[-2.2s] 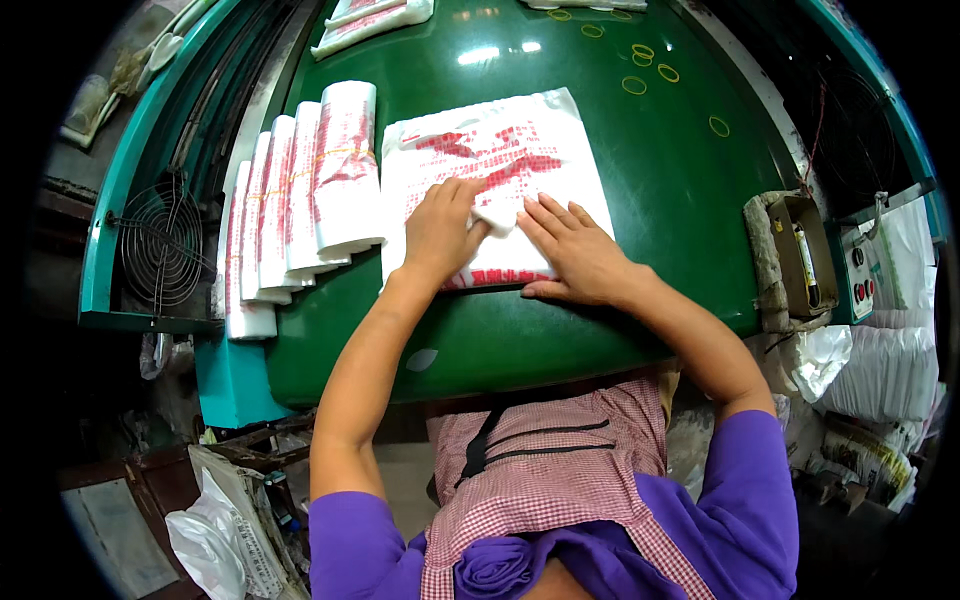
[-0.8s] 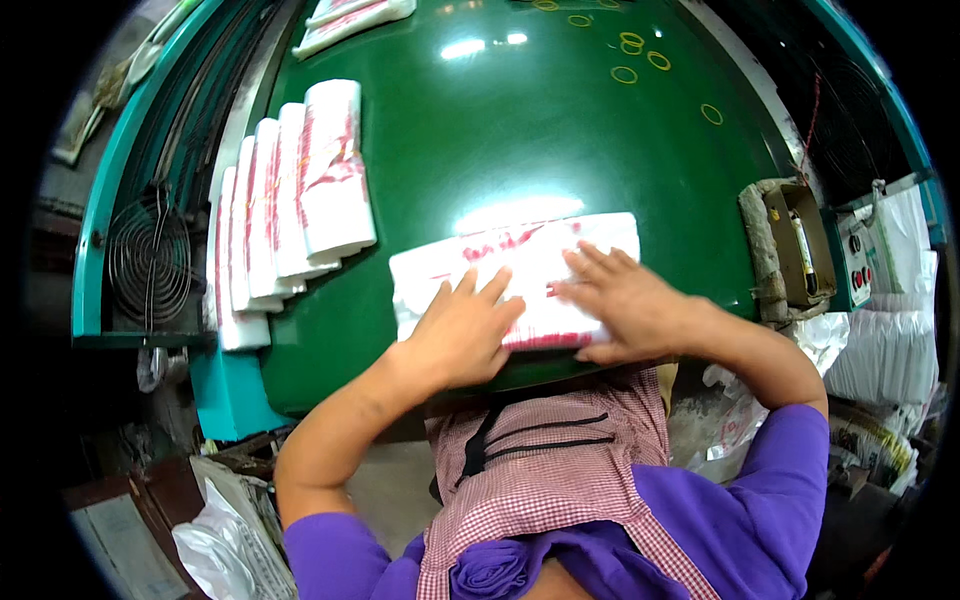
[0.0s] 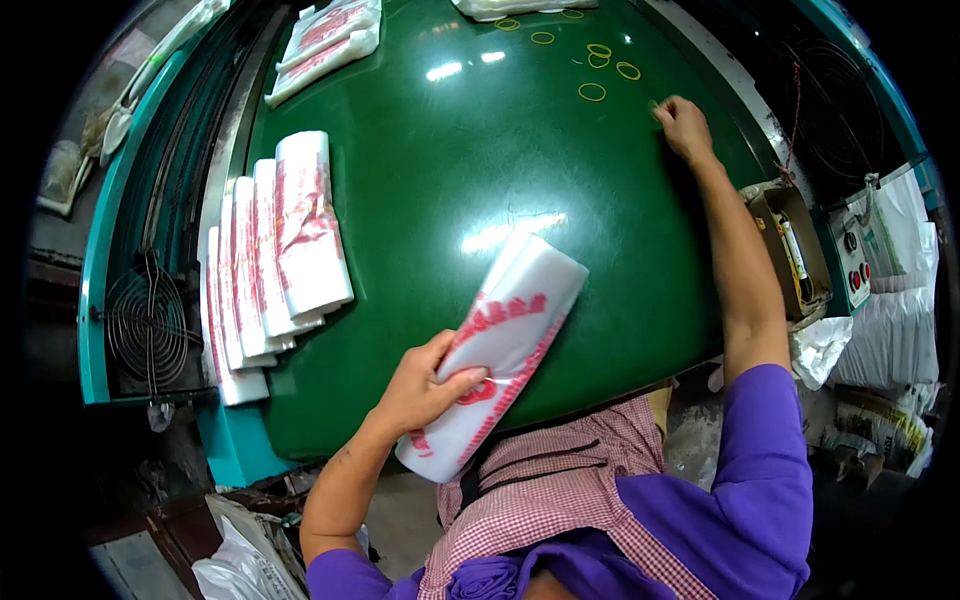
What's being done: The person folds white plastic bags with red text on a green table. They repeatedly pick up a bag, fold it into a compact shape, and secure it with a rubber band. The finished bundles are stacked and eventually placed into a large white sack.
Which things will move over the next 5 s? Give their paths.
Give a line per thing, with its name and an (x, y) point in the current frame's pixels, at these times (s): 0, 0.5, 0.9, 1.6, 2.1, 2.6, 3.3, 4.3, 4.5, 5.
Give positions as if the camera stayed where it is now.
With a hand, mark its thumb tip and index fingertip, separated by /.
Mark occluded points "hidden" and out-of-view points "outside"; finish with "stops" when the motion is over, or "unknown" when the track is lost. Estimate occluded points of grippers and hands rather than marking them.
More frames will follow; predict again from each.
stack of white plastic bags with red print: (495, 352) (457, 327) (358, 319) (304, 188) (315, 154) (316, 153) (319, 174) stops
stack of white plastic bags with red print: hidden outside outside outside outside outside (449, 133) (474, 270) (478, 229) (464, 41)
yellow rubber band: (657, 109) hidden hidden (309, 161) (309, 161) (309, 161) (309, 161) (309, 161) (309, 161) hidden
bunch of white plastic scraps: hidden hidden hidden hidden hidden hidden hidden (407, 396) (417, 348) hidden
left hand: (483, 375)/(474, 345) (415, 349)/(437, 293) (341, 305)/(328, 270) (239, 276)/(226, 289) (340, 258)/(328, 229) (341, 260)/(323, 236) (409, 275)/(352, 225) (422, 440)/(411, 397) (433, 360)/(436, 277) (422, 24)/outside
right hand: (653, 110)/(658, 112) (534, 232)/(519, 250) (462, 319)/(453, 298) (298, 229)/(299, 180) (505, 36)/(517, 23) (515, 11)/(516, 5) (448, 150)/(468, 142) (456, 407)/(435, 382) (458, 348)/(444, 321) (453, 41)/(454, 21)

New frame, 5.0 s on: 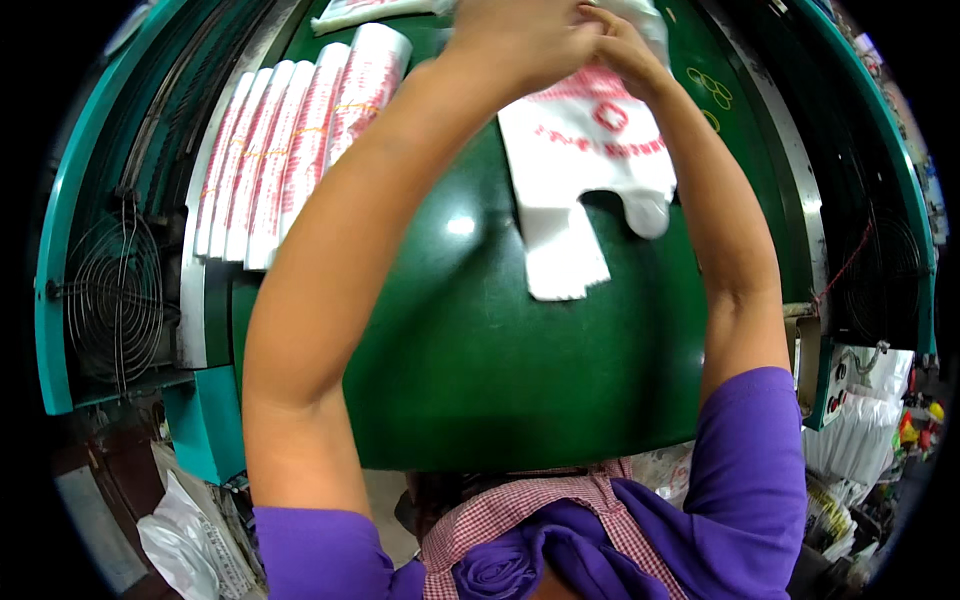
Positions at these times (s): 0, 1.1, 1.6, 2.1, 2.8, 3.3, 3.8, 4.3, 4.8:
stack of white plastic bags with red print: (600, 52) (575, 287) (589, 328) (598, 301) (607, 320) (564, 403) (585, 376) (585, 412) (581, 403)
left hand: (584, 19)/outside (528, 432)/(560, 407) (433, 423)/(450, 414) (484, 436)/(536, 427) (503, 384)/(540, 360) (458, 434)/(484, 413) (496, 387)/(512, 366) (498, 385)/(508, 356) (570, 409)/(563, 355)
right hand: (567, 38)/(570, 13) (673, 280)/(684, 237) (648, 438)/(638, 427) (536, 406)/(544, 375) (555, 428)/(565, 387) (608, 409)/(600, 375) (623, 387)/(594, 383) (623, 412)/(630, 387) (719, 162)/(735, 148)

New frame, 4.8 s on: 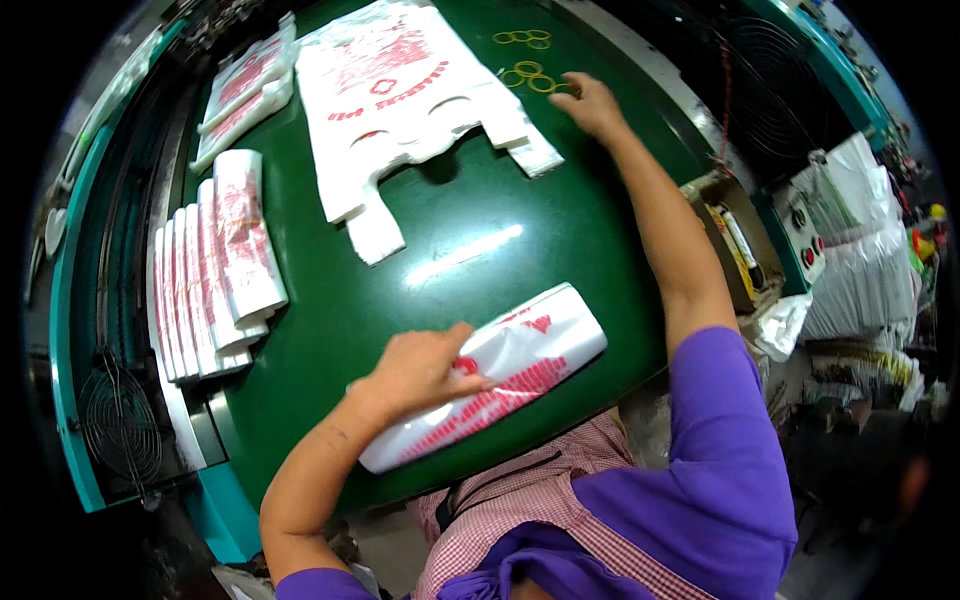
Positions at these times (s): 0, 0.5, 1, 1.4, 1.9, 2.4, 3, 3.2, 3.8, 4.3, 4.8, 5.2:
stack of white plastic bags with red print: (487, 375) (455, 343) (483, 344) (495, 394) (375, 371) (250, 243) (261, 243) stops
stack of white plastic bags with red print: (390, 82) (390, 82) (390, 82) (390, 82) (390, 82) (390, 82) (391, 208) (438, 304) (450, 316) (444, 301) (433, 308) (465, 381)
yellow rubber band: (566, 90) hidden hidden hidden (416, 348) hidden hidden hidden hidden hidden hidden hidden
left hand: (489, 387)/(467, 340) (421, 364)/(417, 325) (417, 445)/(416, 363) (444, 447)/(461, 383) (342, 357)/(329, 352) (280, 293)/(270, 269) (375, 380)/(339, 333) (443, 502)/(440, 440) (462, 373)/(452, 363) (470, 412)/(480, 388) (443, 384)/(450, 350) (432, 453)/(443, 432)
right hand: (550, 96)/(563, 76) (465, 310)/(451, 293) (451, 356)/(443, 310) (509, 325)/(494, 272) (498, 340)/(462, 301) (289, 229)/(288, 222) (465, 310)/(446, 281) (573, 407)/(524, 345) (568, 367)/(555, 357) (510, 326)/(500, 280) (519, 429)/(496, 392) (553, 337)/(532, 296)

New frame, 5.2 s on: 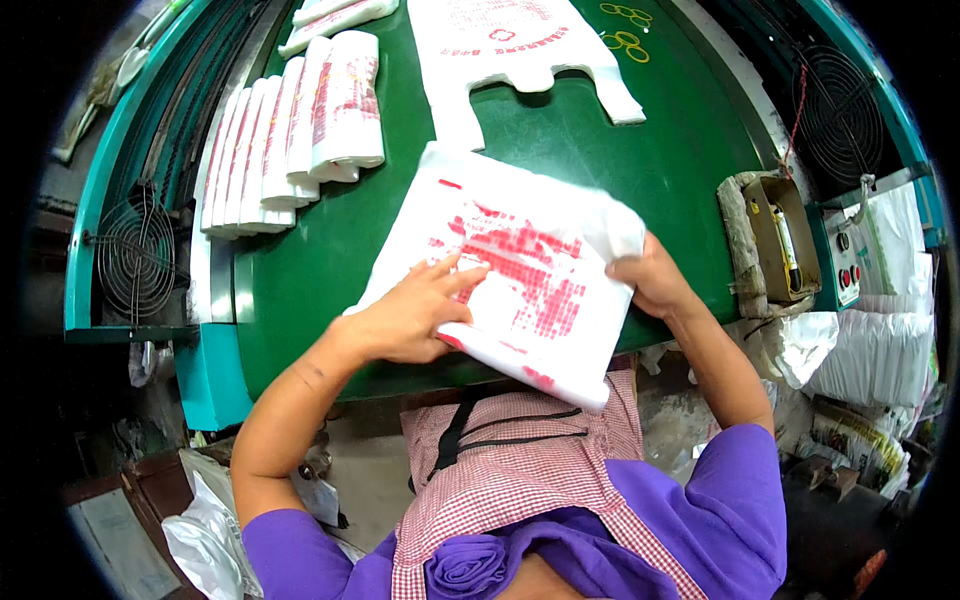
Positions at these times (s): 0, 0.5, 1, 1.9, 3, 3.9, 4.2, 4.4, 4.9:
stack of white plastic bags with red print: (510, 270) (511, 251) (517, 252) (486, 140) (366, 104) (382, 108) stops
stack of white plastic bags with red print: (506, 36) (506, 36) (506, 36) (506, 36) (506, 36) (537, 179) (532, 176) stops
left hand: (449, 342)/(467, 323) (465, 265)/(482, 255) (449, 232)/(449, 208) (431, 165)/(455, 143) (380, 161)/(385, 135) (439, 315)/(458, 295) (545, 232)/(531, 219) (509, 247)/(529, 207) (519, 204)/(512, 195)
right hand: (603, 257)/(592, 216) (621, 288)/(582, 266) (580, 236)/(583, 227) (526, 151)/(525, 147) (477, 104)/(469, 70) (665, 318)/(649, 273) (632, 248)/(623, 228) (551, 247)/(562, 224) (559, 231)/(558, 173)

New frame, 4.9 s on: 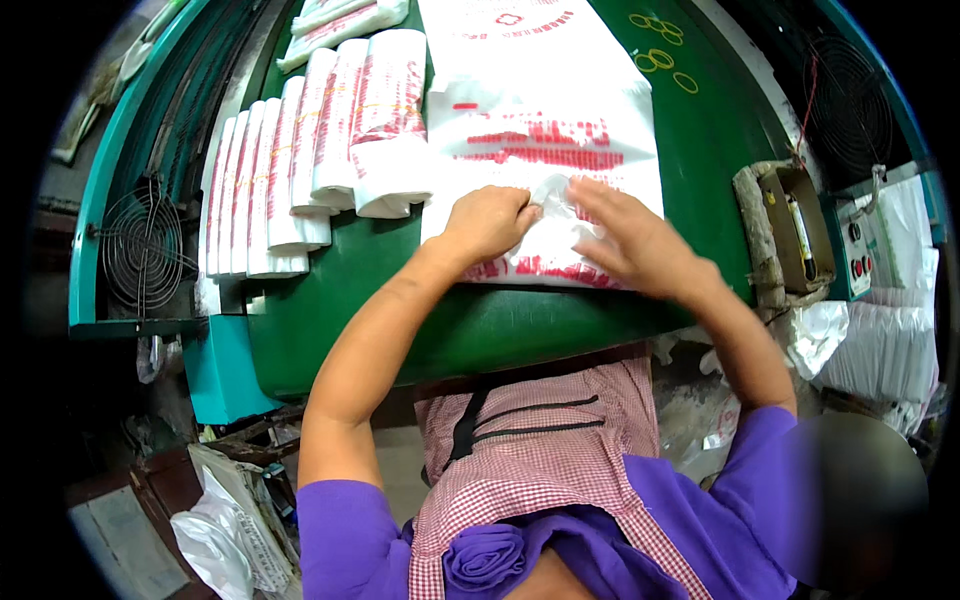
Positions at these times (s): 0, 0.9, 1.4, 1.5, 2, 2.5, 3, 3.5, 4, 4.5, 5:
stack of white plastic bags with red print: (543, 187) (531, 269) (539, 268) (543, 283) (538, 267) (541, 242) (538, 285) (490, 149) (379, 98) (404, 101) (404, 101)
stack of white plastic bags with red print: (513, 27) (513, 27) (513, 27) (513, 27) (513, 27) (513, 27) (513, 27) (513, 27) (513, 27) (516, 98) (616, 146)
yellow rubber band: (686, 81) (686, 81) (686, 81) (686, 81) (686, 81) (680, 97) (664, 138) hidden hidden hidden hidden
white plastic handle cutouts: hidden hidden hidden hidden hidden hidden hidden hidden (544, 108) (555, 238) (828, 324)
left hand: (536, 221)/(528, 211) (482, 315)/(495, 292) (504, 302)/(526, 278) (511, 326)/(533, 294) (541, 275)/(543, 222) (520, 259)/(514, 231) (521, 288)/(525, 225) (468, 163)/(460, 130) (406, 143)/(406, 120) (456, 164)/(457, 130) (532, 242)/(562, 229)
right hand: (577, 254)/(576, 193) (629, 314)/(603, 275) (637, 335)/(609, 271) (608, 357)/(596, 279) (607, 184)/(605, 173) (614, 131)/(613, 127) (733, 173)/(706, 183) (489, 138)/(495, 95) (547, 113)/(519, 67) (591, 215)/(568, 200) (860, 339)/(853, 295)

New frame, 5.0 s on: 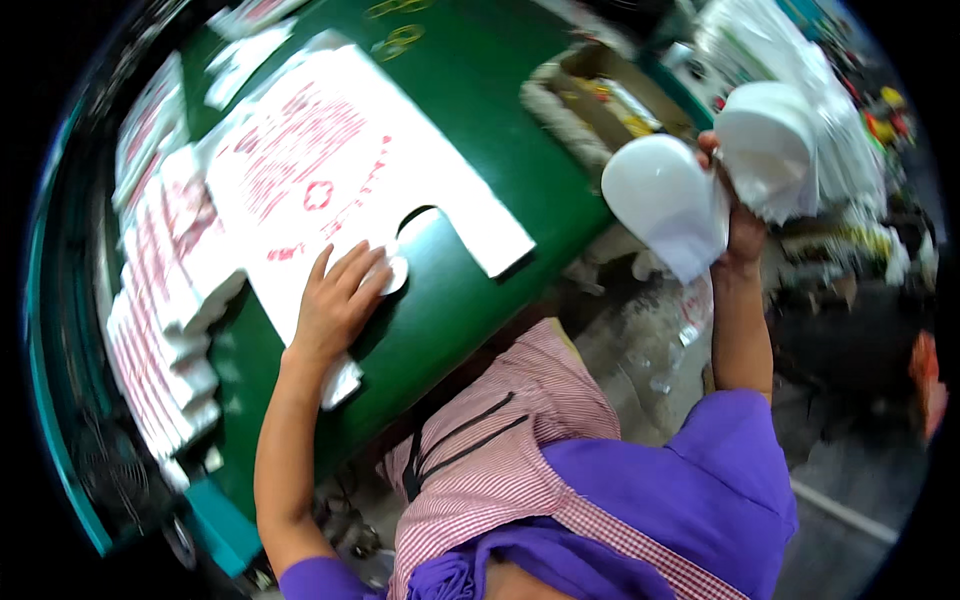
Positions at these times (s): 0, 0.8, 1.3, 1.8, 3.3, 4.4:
stack of white plastic bags with red print: (322, 180) (335, 235) (339, 277) (348, 278) (342, 347) (386, 351)
left hand: (361, 285)/(375, 260) (385, 356)/(391, 330) (336, 403)/(337, 387) (400, 403)/(411, 366) (344, 360)/(350, 338) (416, 366)/(392, 339)
right hand: (756, 173)/(720, 130) (574, 261)/(571, 204) (541, 299)/(512, 302) (433, 335)/(425, 307) (482, 281)/(437, 301) (393, 63)/(402, 58)

